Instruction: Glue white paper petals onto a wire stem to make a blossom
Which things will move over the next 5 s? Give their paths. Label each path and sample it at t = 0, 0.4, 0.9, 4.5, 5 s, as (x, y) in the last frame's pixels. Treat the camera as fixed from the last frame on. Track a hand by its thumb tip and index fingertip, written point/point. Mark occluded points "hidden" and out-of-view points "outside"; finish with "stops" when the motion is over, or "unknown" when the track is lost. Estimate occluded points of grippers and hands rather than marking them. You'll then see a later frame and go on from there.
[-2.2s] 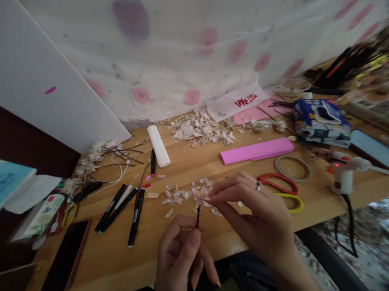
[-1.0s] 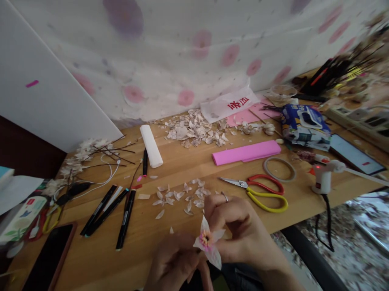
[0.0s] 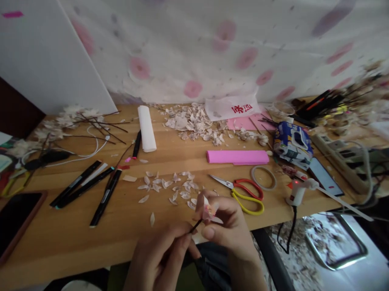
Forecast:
paper blossom on wire stem: (205, 217) (209, 212) (213, 211) hidden (174, 186)
white and red hot glue gun: (297, 186) (297, 186) (297, 186) (304, 186) (308, 184)
left hand: (189, 237)/(201, 236) (193, 232)/(205, 243) (198, 229)/(206, 243) unknown
right hand: (201, 237)/(202, 229) (200, 220)/(204, 226) (208, 219)/(211, 223) (291, 195)/(299, 208) (289, 183)/(297, 195)

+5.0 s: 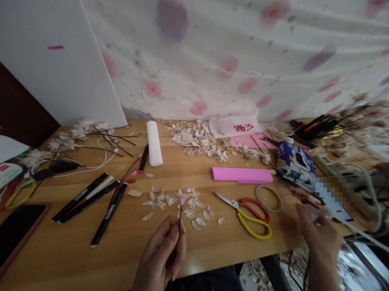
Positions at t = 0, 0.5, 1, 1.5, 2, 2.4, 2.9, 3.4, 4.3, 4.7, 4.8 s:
paper blossom on wire stem: (182, 205) (183, 207) (191, 215) (192, 218) (193, 218) (190, 216) (182, 210) (155, 203) (131, 204) (124, 207) (123, 208)
white and red hot glue gun: (313, 207) (299, 225) (259, 279) (246, 273) (245, 275) (241, 268) (249, 242) (313, 210) (306, 211) stops
left hand: (177, 223)/(184, 236) (179, 230)/(185, 239) (190, 237)/(192, 249) (189, 238)/(191, 254) (190, 239)/(193, 255) (187, 235)/(192, 251) (175, 234)/(179, 251) (152, 224)/(147, 237) (137, 224)/(129, 231) (126, 231)/(120, 238) (124, 232)/(119, 239)

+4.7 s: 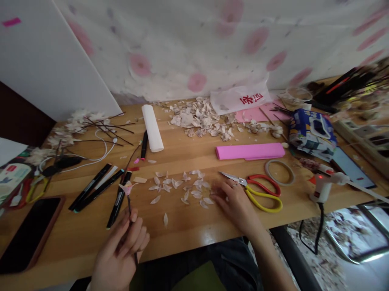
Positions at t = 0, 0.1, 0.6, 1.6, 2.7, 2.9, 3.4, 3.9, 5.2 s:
paper blossom on wire stem: (128, 195) (126, 195) (128, 195) (151, 189) (193, 197) (192, 201) (198, 203) (200, 203) (199, 194)
white paper petal: hidden hidden hidden (219, 176) (221, 213) (212, 209) (215, 204) (214, 203) hidden
left hand: (132, 216)/(129, 222) (131, 217)/(128, 223) (132, 214)/(133, 222) (152, 214)/(157, 221) (184, 224)/(194, 239) (186, 227)/(194, 241) (193, 229)/(201, 241) (194, 228)/(202, 239) (192, 219)/(202, 230)
right hand: (214, 194)/(216, 195) (214, 194)/(216, 195) (215, 193)/(213, 198) (221, 177)/(223, 178) (226, 205)/(227, 214) (221, 207)/(220, 214) (222, 205)/(222, 213) (221, 203)/(222, 212) (214, 202)/(221, 206)

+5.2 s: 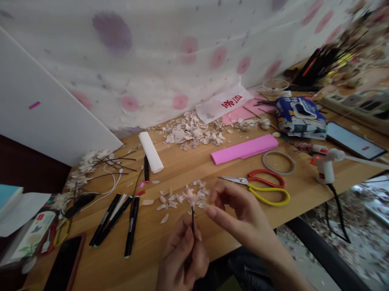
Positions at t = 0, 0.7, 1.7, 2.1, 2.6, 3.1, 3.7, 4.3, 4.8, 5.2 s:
paper blossom on wire stem: (193, 204) (202, 212) (204, 215) (203, 213) (197, 206) (198, 211) (194, 211) (193, 212) (171, 204) (182, 206)
left hand: (189, 228)/(199, 236) (195, 236)/(205, 248) (195, 237)/(203, 245) (195, 234)/(205, 245) (191, 226)/(201, 238) (191, 233)/(203, 240) (190, 236)/(195, 254) (185, 233)/(195, 251) (171, 224)/(181, 235) (179, 225)/(191, 236)
right hand: (201, 208)/(211, 210) (196, 229)/(205, 229) (192, 237)/(211, 229) (195, 236)/(210, 228) (194, 225)/(201, 219) (194, 235)/(204, 225) (195, 239)/(196, 223) (193, 222)/(194, 221) (233, 190)/(232, 189) (206, 203)/(199, 217)

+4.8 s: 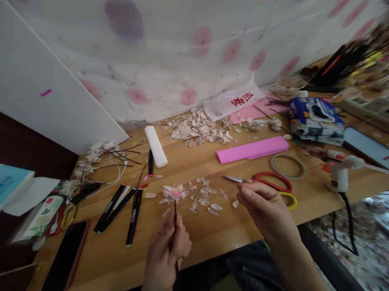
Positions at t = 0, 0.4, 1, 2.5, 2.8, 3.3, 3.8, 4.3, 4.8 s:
paper blossom on wire stem: (176, 199) (186, 202) (196, 205) (179, 194) (188, 195) (190, 196) (220, 199) (241, 209) (237, 207)
left hand: (174, 219)/(183, 231) (182, 220)/(194, 233) (189, 225)/(199, 238) (178, 209)/(188, 220) (205, 213)/(209, 217) (203, 209)/(202, 236) (215, 217)/(227, 227) (230, 231)/(243, 234) (225, 228)/(240, 234)
right hand: (240, 191)/(238, 189) (212, 202)/(203, 214) (194, 211)/(193, 219) (210, 200)/(214, 206) (205, 214)/(216, 221) (237, 203)/(239, 238) (217, 213)/(215, 208) (235, 209)/(236, 228) (232, 216)/(228, 220)

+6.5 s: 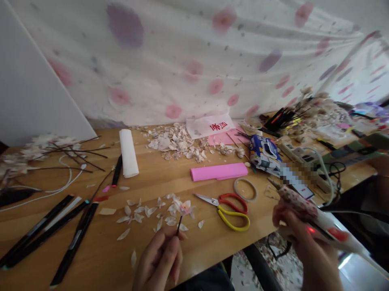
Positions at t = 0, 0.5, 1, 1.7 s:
white and red hot glue gun: hidden (225, 277) (220, 272) (219, 268)

